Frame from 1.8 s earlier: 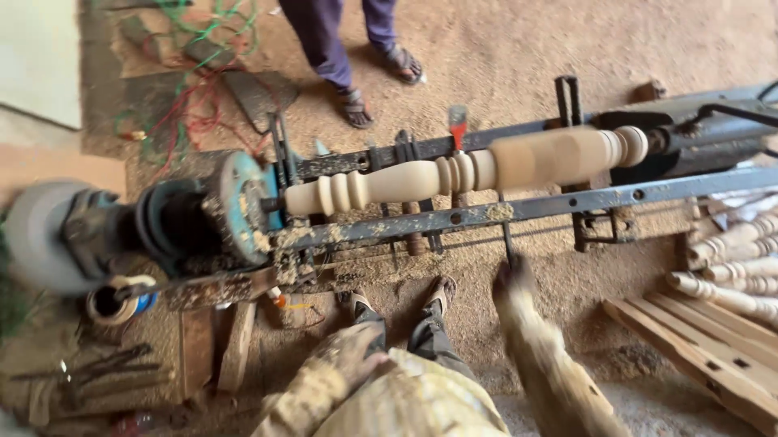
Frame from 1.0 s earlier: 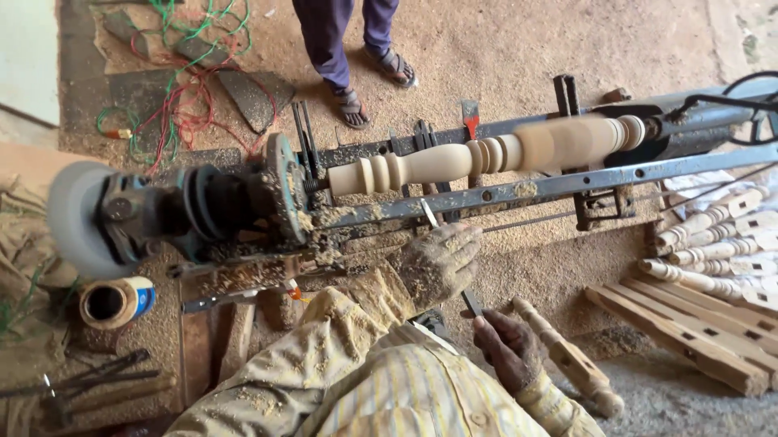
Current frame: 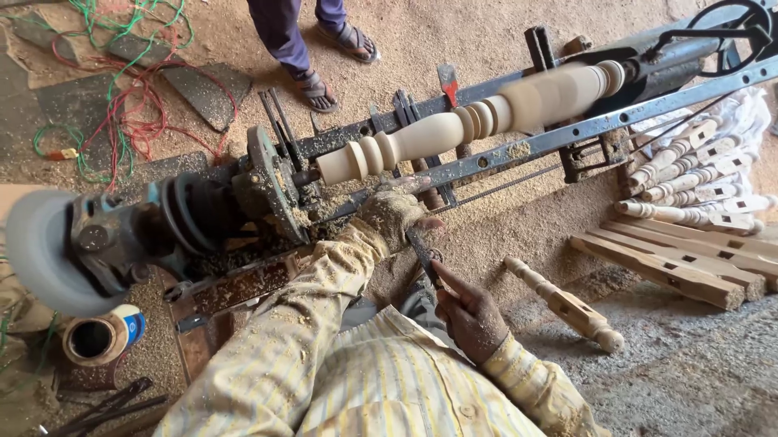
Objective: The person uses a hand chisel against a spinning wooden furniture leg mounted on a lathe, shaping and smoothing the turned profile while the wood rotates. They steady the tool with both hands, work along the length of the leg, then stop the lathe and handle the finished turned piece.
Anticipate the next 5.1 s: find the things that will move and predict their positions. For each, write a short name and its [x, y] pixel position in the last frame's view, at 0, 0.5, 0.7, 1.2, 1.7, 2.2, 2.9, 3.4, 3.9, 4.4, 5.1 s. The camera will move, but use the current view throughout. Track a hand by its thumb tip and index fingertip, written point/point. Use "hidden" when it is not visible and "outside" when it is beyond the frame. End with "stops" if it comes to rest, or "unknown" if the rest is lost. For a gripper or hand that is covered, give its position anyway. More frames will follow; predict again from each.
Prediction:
thin steel turning chisel: [422, 255] [427, 243] [443, 239] [535, 207] [529, 194] [536, 195] [537, 193] [555, 180] [599, 172] [583, 181] [588, 181]
left hand: [438, 229]/[412, 212] [439, 230]/[426, 193] [446, 227]/[432, 192] [481, 219]/[463, 189] [458, 222]/[440, 199] [458, 218]/[441, 197] [455, 220]/[435, 203] [509, 217]/[476, 202] [527, 216]/[491, 203] [519, 214]/[503, 190] [514, 221]/[508, 186]
right hand: [440, 298]/[433, 267] [443, 298]/[436, 263] [451, 294]/[442, 262] [510, 273]/[500, 247] [503, 270]/[492, 242] [501, 273]/[493, 244] [507, 268]/[496, 242] [506, 268]/[495, 242] [525, 269]/[518, 239] [534, 261]/[523, 237] [545, 254]/[533, 230]

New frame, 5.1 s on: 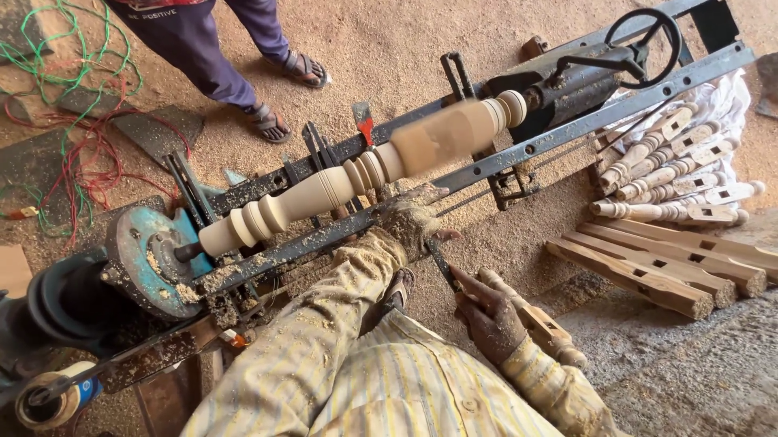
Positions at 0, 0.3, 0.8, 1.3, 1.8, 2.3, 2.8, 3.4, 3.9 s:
thin steel turning chisel: [438, 256] [441, 257] [439, 254] [439, 255] [457, 239] [457, 165] [447, 170] stops
left hand: [455, 250]/[454, 209] [458, 245]/[452, 202] [460, 249]/[459, 213] [463, 243]/[463, 214] [369, 307]/[363, 279] [377, 256]/[372, 228] [392, 244]/[381, 218] [457, 242]/[443, 215] [397, 340]/[380, 320]
right hand: [461, 301]/[451, 273] [465, 303]/[455, 277] [463, 292]/[453, 267] [457, 301]/[451, 274] [479, 291]/[482, 280] [459, 210]/[459, 195] [539, 314]/[532, 295] [554, 177]/[562, 163] [560, 170]/[561, 166]

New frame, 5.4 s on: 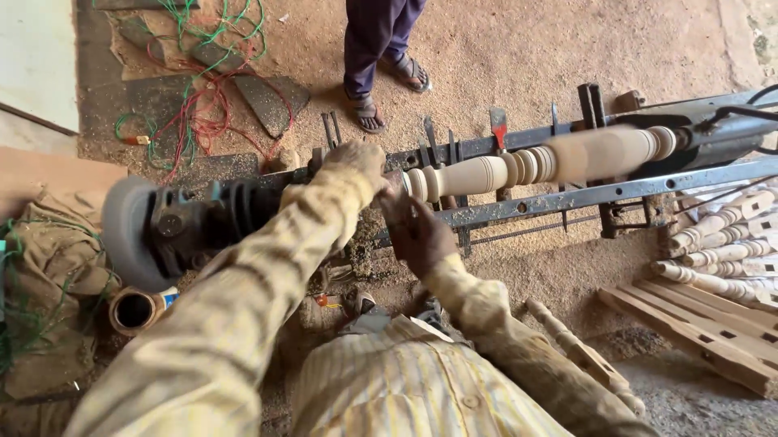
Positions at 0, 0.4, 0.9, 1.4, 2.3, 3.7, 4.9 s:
piece of brown sandpaper: [391, 192] [378, 188] [380, 181] [374, 180] [374, 186] [374, 190] [381, 184]
left hand: [395, 183]/[381, 176] [376, 188]/[359, 158] [372, 185]/[360, 171] [373, 178]/[360, 169] [380, 180]/[374, 172] [384, 181]/[378, 172] [404, 170]/[383, 177]
right hand: [402, 228]/[401, 195] [393, 234]/[383, 193] [393, 230]/[385, 181] [390, 242]/[385, 212] [406, 241]/[399, 209] [402, 246]/[401, 205] [393, 250]/[395, 222]

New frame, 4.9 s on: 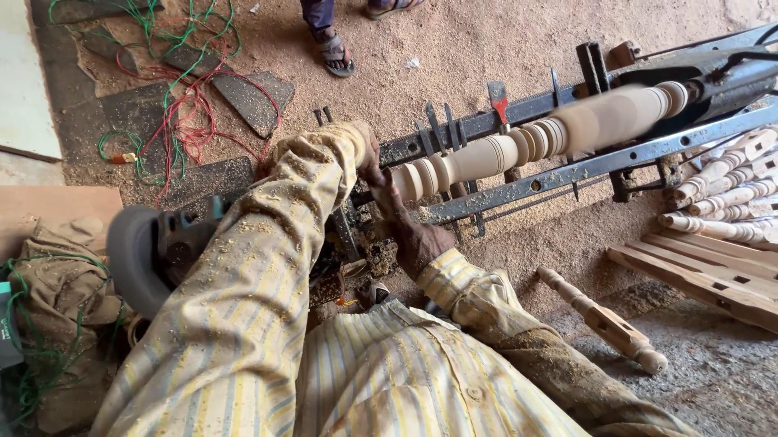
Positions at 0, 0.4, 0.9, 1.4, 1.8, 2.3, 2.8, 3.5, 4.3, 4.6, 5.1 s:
piece of brown sandpaper: [379, 182] [381, 181] [394, 184] [391, 187] [392, 185] [405, 180] [410, 172] [401, 178] [399, 159] [388, 157] [392, 178]
left hand: [400, 163]/[379, 173] [392, 179]/[378, 172] [396, 167]/[382, 166] [389, 171]/[364, 145] [395, 172]/[376, 175] [404, 168]/[391, 163] [413, 155]/[409, 155] [400, 163]/[397, 160] [398, 143]/[392, 145] [384, 150]/[380, 155] [384, 169]/[387, 167]
right hand: [402, 247]/[399, 219] [410, 237]/[403, 182] [418, 215]/[409, 181] [412, 214]/[409, 185] [417, 222]/[411, 200] [433, 224]/[420, 194] [435, 220]/[426, 185] [430, 221]/[420, 191] [427, 205]/[420, 188] [432, 198]/[427, 180] [445, 196]/[440, 169]

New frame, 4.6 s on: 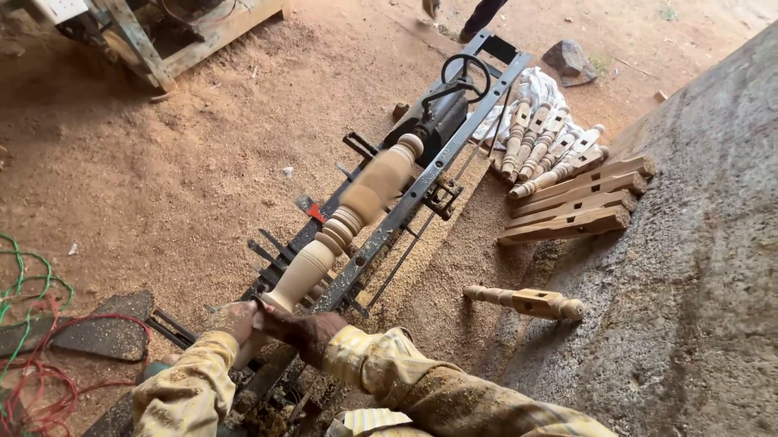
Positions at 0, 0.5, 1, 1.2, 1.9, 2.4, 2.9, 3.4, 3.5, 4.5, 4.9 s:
piece of brown sandpaper: [263, 313] [273, 331] [262, 306] [293, 306] [297, 313] [299, 309] [300, 306] [296, 308] [294, 306] [291, 291] [291, 286]
left hand: [260, 307]/[262, 312] [271, 321]/[274, 317] [323, 312]/[315, 310] [341, 285]/[331, 285] [279, 296]/[271, 302] [274, 292]/[259, 288] [278, 290]/[260, 291] [278, 295]/[260, 299] [279, 301]/[261, 298] [269, 234]/[245, 219] [278, 255]/[279, 252]
right hand: [315, 325]/[303, 312] [313, 325]/[296, 305] [289, 327]/[254, 313] [297, 329]/[284, 320] [318, 323]/[297, 301] [320, 317]/[296, 306] [324, 312]/[298, 301] [316, 311]/[295, 299] [319, 311]/[296, 300] [345, 320]/[305, 283] [346, 321]/[304, 278]

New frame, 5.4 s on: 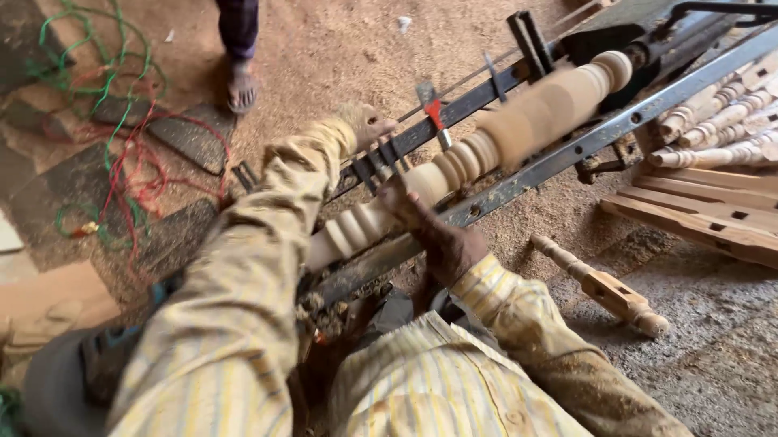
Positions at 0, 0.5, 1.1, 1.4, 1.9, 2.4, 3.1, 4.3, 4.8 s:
piece of brown sandpaper: [394, 195] [382, 195] [401, 182] [405, 170] [412, 169] [411, 166] [411, 167] [407, 166] [408, 173]
left hand: [389, 125]/[375, 136] [371, 196]/[368, 187] [389, 180]/[396, 166] [400, 161]/[405, 169] [408, 158]/[404, 173] [406, 167]/[405, 169] [410, 152]/[402, 163] [403, 153]/[399, 156] [412, 162]/[383, 147]
right hand: [435, 246]/[408, 201] [407, 242]/[388, 198] [424, 229]/[407, 189] [428, 210]/[428, 196] [430, 204]/[422, 180] [437, 204]/[421, 173] [446, 213]/[431, 182] [433, 204]/[421, 182] [438, 209]/[420, 181]

